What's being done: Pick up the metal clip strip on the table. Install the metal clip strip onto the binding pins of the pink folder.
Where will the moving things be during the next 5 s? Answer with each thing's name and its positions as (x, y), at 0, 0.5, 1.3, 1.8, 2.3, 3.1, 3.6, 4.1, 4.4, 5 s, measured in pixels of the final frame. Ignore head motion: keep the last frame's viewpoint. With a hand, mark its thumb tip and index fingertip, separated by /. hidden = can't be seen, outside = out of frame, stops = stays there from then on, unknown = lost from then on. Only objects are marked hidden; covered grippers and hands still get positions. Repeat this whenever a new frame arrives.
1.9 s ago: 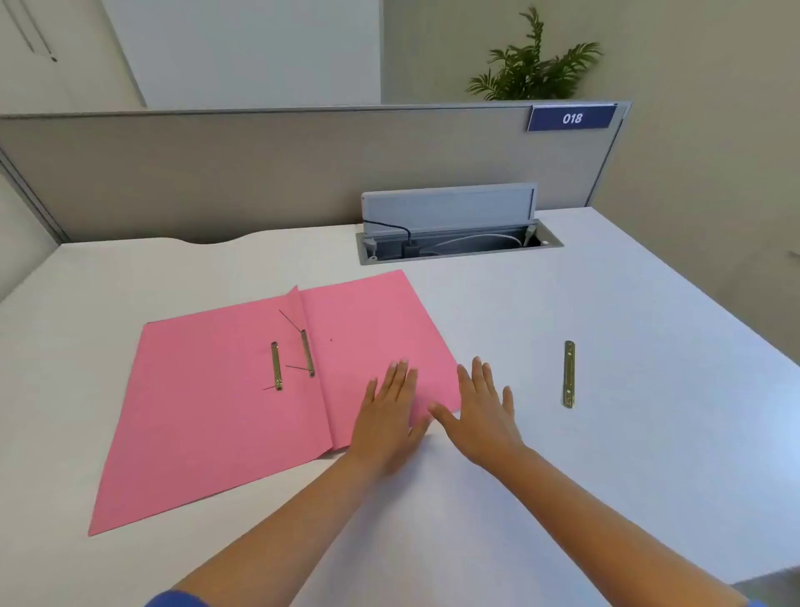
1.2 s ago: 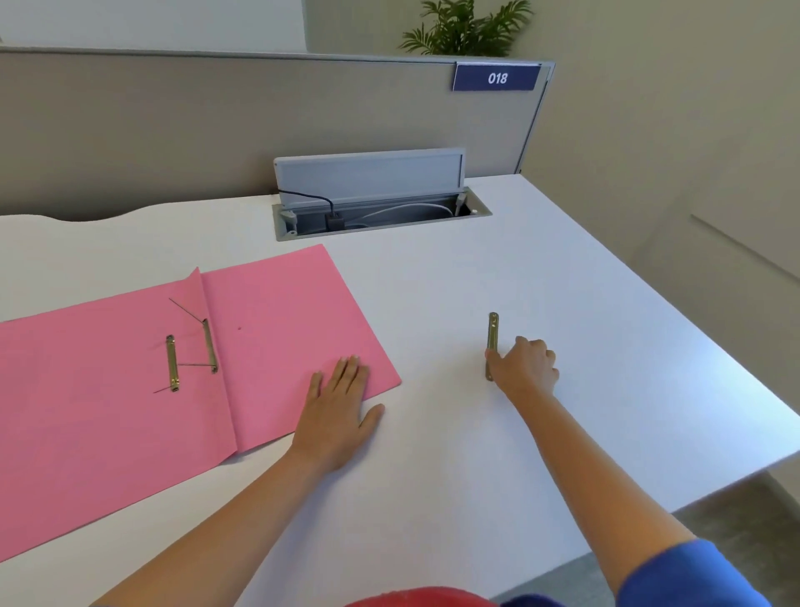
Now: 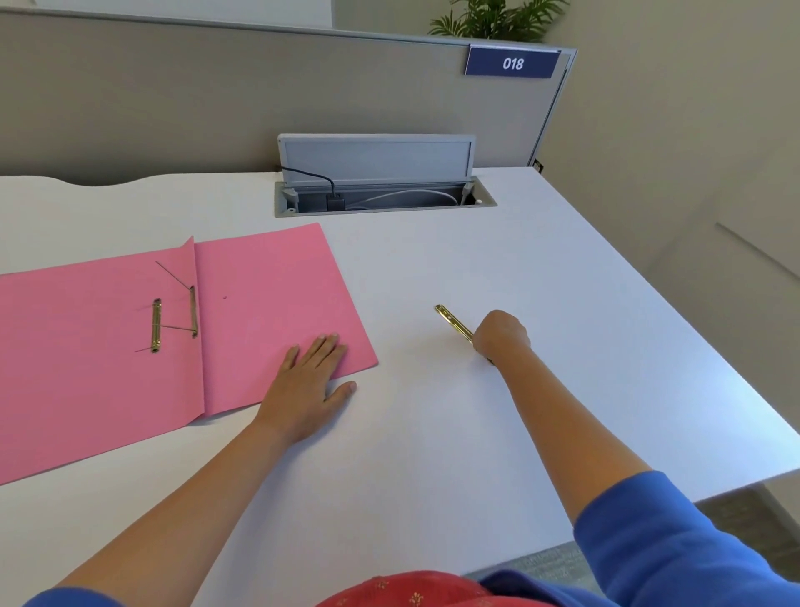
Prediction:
gold metal clip strip: (462, 329) (462, 329) (451, 325) (375, 302) (346, 315) (356, 341) (397, 373) (265, 334) (229, 330) (216, 337)
pink folder: (194, 329) (194, 329) (194, 329) (194, 329) (194, 329) (208, 360) (244, 391) (238, 393) stops
left hand: (350, 379)/(343, 338) (350, 378)/(342, 337) (350, 379)/(342, 338) (359, 399)/(350, 356) (196, 347)/(161, 344) (207, 389)/(216, 385) (256, 434)/(257, 432) (188, 328)/(188, 326) (210, 331)/(214, 314) (230, 323)/(239, 314)
right hand: (489, 344)/(484, 345) (487, 344)/(486, 341) (467, 338)/(470, 345) (388, 317)/(388, 317) (365, 333)/(361, 333) (375, 354)/(375, 352) (429, 381)/(433, 381) (298, 345)/(297, 344) (264, 341)/(262, 342) (251, 348)/(247, 350)

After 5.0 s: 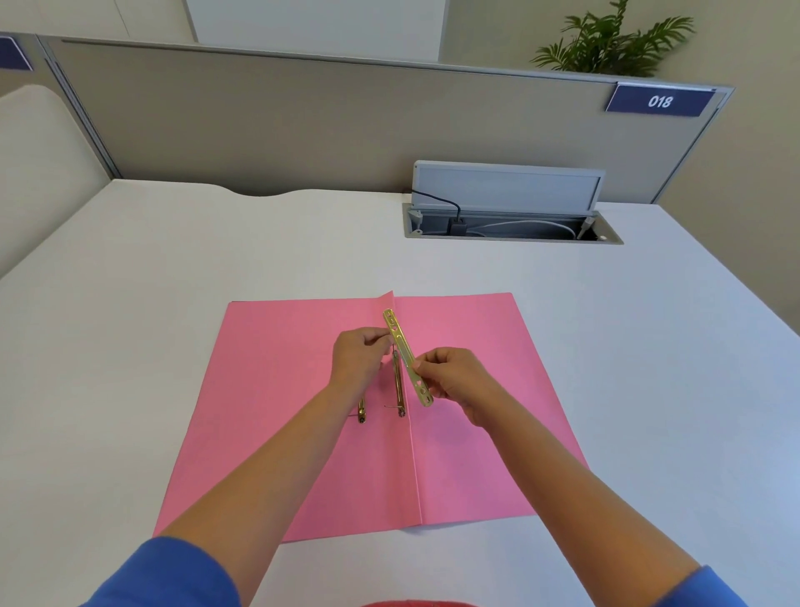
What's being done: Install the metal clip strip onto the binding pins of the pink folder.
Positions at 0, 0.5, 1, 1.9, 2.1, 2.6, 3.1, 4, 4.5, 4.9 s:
gold metal clip strip: (408, 357) (407, 361) (405, 363) (390, 361) (388, 361) (388, 362) (391, 368) (397, 380) (401, 387) (401, 388)
left hand: (388, 339)/(394, 331) (389, 341)/(392, 333) (388, 346)/(398, 338) (387, 364)/(389, 356) (385, 363)/(389, 355) (386, 364)/(388, 356) (390, 369)/(391, 361) (393, 383)/(395, 375) (396, 388)/(396, 373) (395, 384)/(404, 382)
right hand: (413, 367)/(412, 368) (412, 372)/(410, 372) (410, 373)/(408, 374) (397, 407)/(381, 398) (384, 407)/(375, 401) (389, 390)/(386, 394) (398, 390)/(391, 388) (402, 391)/(401, 392) (406, 395)/(405, 399) (409, 399)/(412, 402)

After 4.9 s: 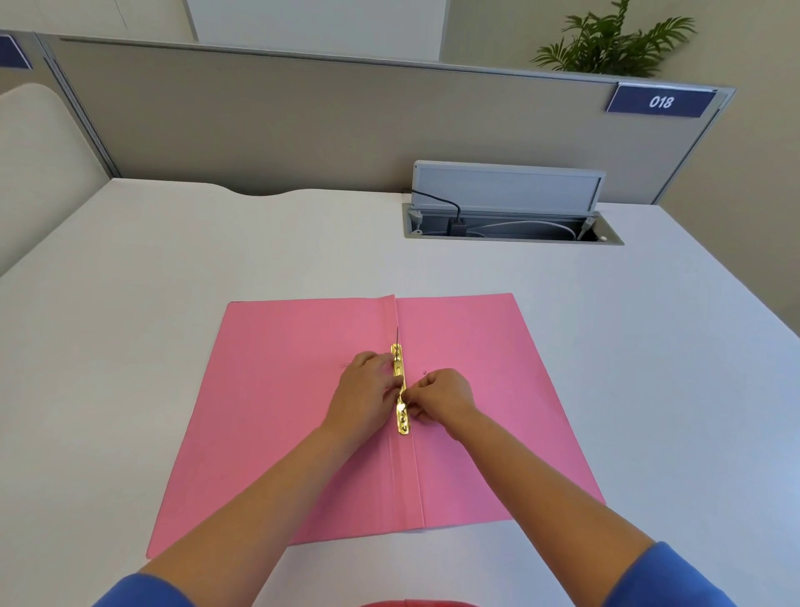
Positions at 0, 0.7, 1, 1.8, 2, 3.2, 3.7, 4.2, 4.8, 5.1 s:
left hand: (394, 385)/(402, 383) (402, 406)/(402, 377) stops
right hand: (407, 400)/(411, 403) (399, 417)/(409, 417) (413, 418)/(404, 418) (417, 432)/(403, 420) (421, 448)/(409, 431) (403, 353)/(398, 342) (402, 350)/(398, 348) (400, 346)/(399, 344) (386, 347)/(386, 343) (388, 343)/(399, 342)

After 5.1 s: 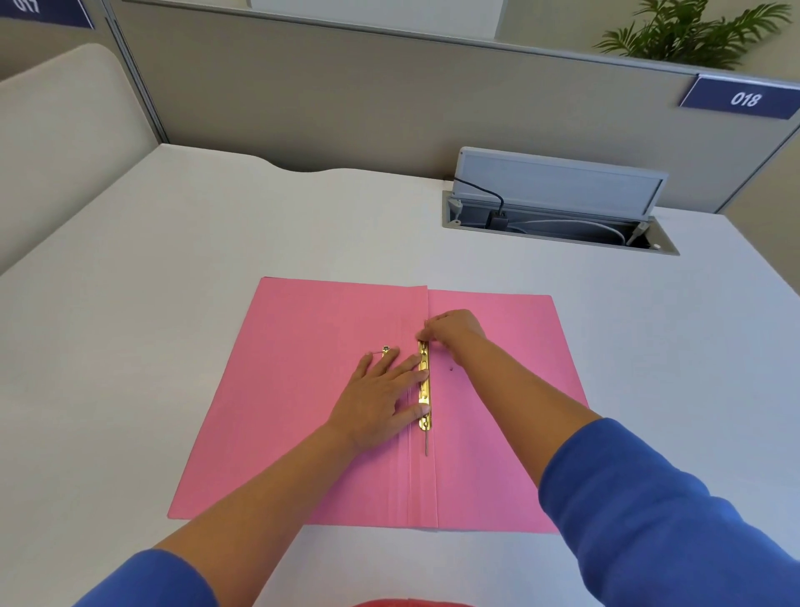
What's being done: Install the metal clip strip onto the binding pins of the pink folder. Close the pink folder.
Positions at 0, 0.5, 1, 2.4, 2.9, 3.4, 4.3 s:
gold metal clip strip: (424, 383) (424, 387) (434, 370) (434, 370) hidden hidden hidden
pink folder: (422, 402) (422, 402) (422, 402) (431, 375) (517, 368) (504, 372) (441, 287)
left hand: (426, 405)/(426, 369) (425, 404)/(425, 370) (392, 352)/(390, 318) (294, 219)/(314, 228) (428, 327)/(426, 344) (416, 380)/(420, 380) (364, 297)/(364, 294)
right hand: (415, 335)/(427, 335) (450, 381)/(457, 356) (456, 457)/(477, 381) (467, 374)/(482, 346) (629, 324)/(575, 356) (585, 418)/(570, 423) (521, 323)/(515, 319)

